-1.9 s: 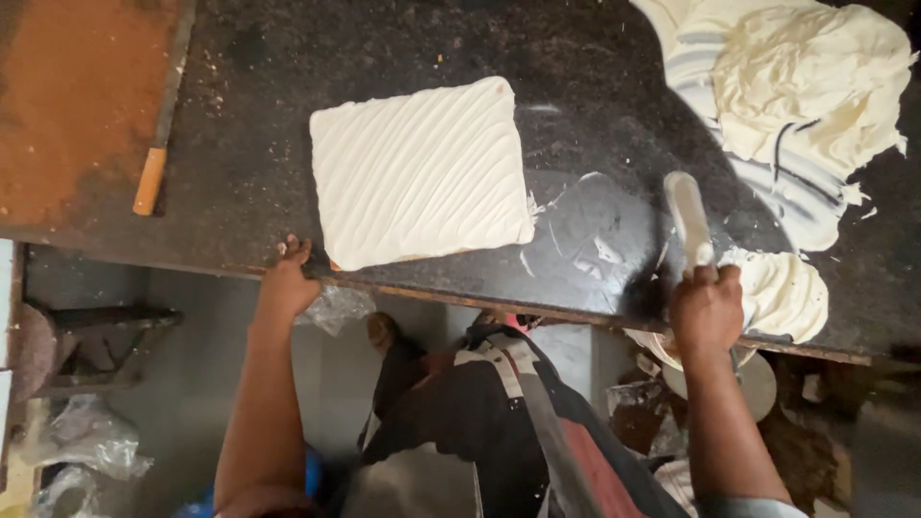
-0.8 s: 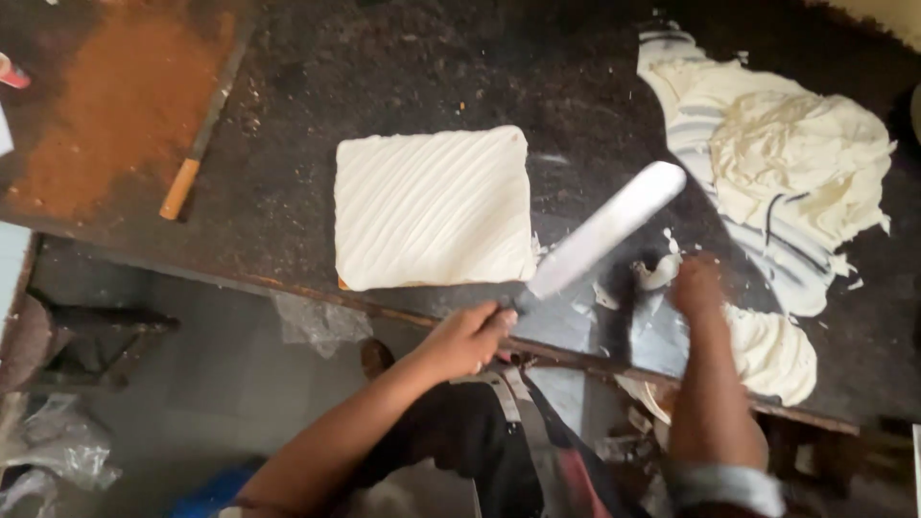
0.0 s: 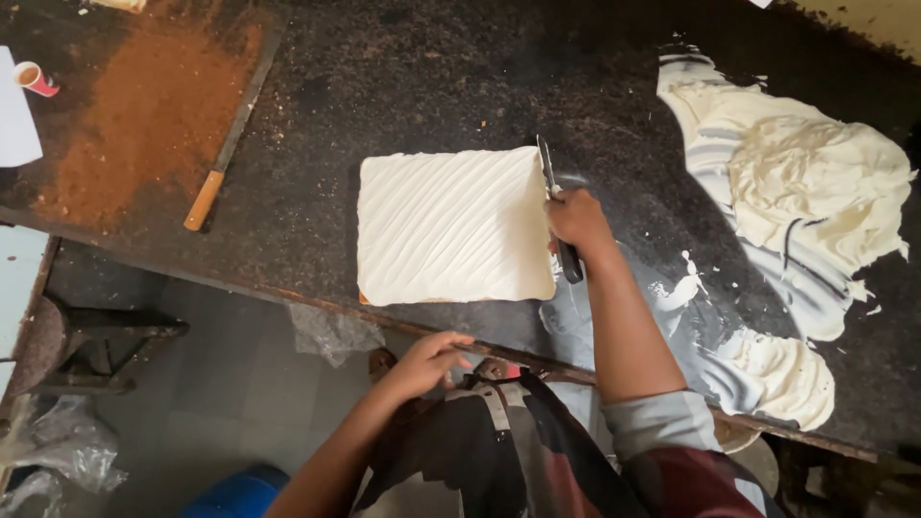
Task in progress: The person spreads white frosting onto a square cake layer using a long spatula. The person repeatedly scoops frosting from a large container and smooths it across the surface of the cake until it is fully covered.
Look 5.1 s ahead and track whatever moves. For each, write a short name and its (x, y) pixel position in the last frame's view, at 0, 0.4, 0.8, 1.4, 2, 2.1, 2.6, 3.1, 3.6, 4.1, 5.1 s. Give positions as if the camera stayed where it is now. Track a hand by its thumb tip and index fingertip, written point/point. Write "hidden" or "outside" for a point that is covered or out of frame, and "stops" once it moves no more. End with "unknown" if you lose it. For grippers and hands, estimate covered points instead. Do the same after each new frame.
long metal spatula with black handle: (554, 201) (556, 245) (563, 327) (611, 327) (643, 276) (629, 224) (548, 121) (523, 249) (484, 197) (475, 210) (552, 345)
square white frosted cake: (455, 226) (455, 226) (455, 226) (455, 226) (455, 226) (455, 226) (446, 217) (392, 198) (393, 207) stops
left hand: (457, 355)/(471, 341) (441, 346)/(459, 334) (439, 345)/(458, 334) (438, 348)/(456, 339) (400, 321)/(416, 312) (402, 315)/(417, 301) (382, 306)/(394, 291) (282, 175)/(310, 172) (295, 233)/(321, 243) (296, 240)/(323, 248) (332, 220)/(345, 195)
right hand: (552, 204)/(548, 211) (548, 253)/(553, 254) (567, 378)/(571, 361) (615, 347)/(611, 352) (636, 302)/(636, 301) (620, 249)/(621, 247) (550, 138)/(544, 131) (520, 263)/(521, 259) (474, 220)/(485, 212) (463, 228)/(478, 226) (551, 377)/(562, 367)

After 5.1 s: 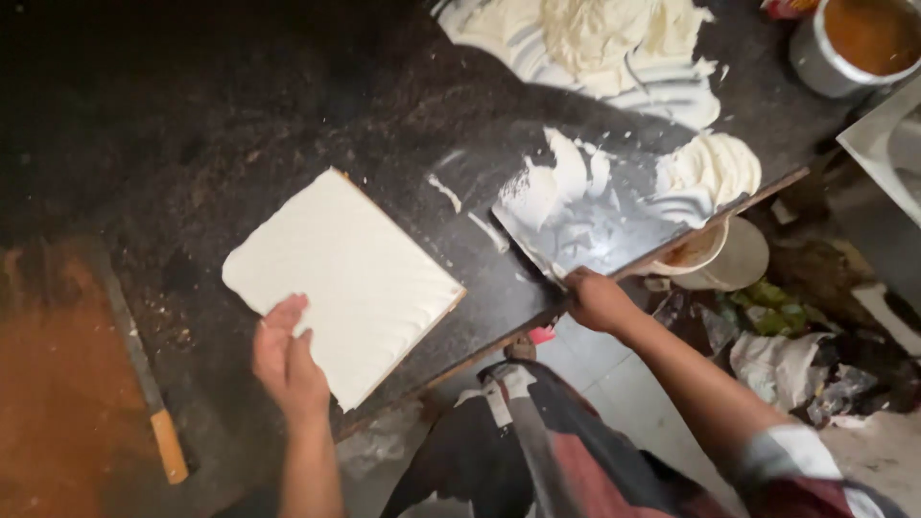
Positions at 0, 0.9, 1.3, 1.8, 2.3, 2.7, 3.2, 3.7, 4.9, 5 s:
long metal spatula with black handle: (554, 273) (632, 205) (484, 219) (638, 219) (384, 93) (320, 101) (489, 218) (403, 212) (583, 242) (562, 261)
square white frosted cake: (343, 285) (343, 285) (343, 285) (343, 285) (343, 285) (333, 259) (326, 291) stops
left hand: (303, 331)/(294, 301) (352, 345)/(350, 309) (344, 337)/(343, 305) (406, 376)/(419, 358) (391, 383)/(390, 362) (358, 376)/(365, 361) (204, 371)/(224, 344) (258, 398)/(281, 385) (256, 405)/(273, 392) (251, 427)/(262, 413)
right hand: (574, 298)/(575, 283) (632, 225)/(630, 199) (514, 238)/(509, 216) (642, 258)/(643, 242) (389, 134)/(394, 124) (354, 136)/(342, 125) (490, 256)/(492, 236) (405, 226)/(407, 217) (594, 275)/(588, 262) (582, 286)/(580, 272)

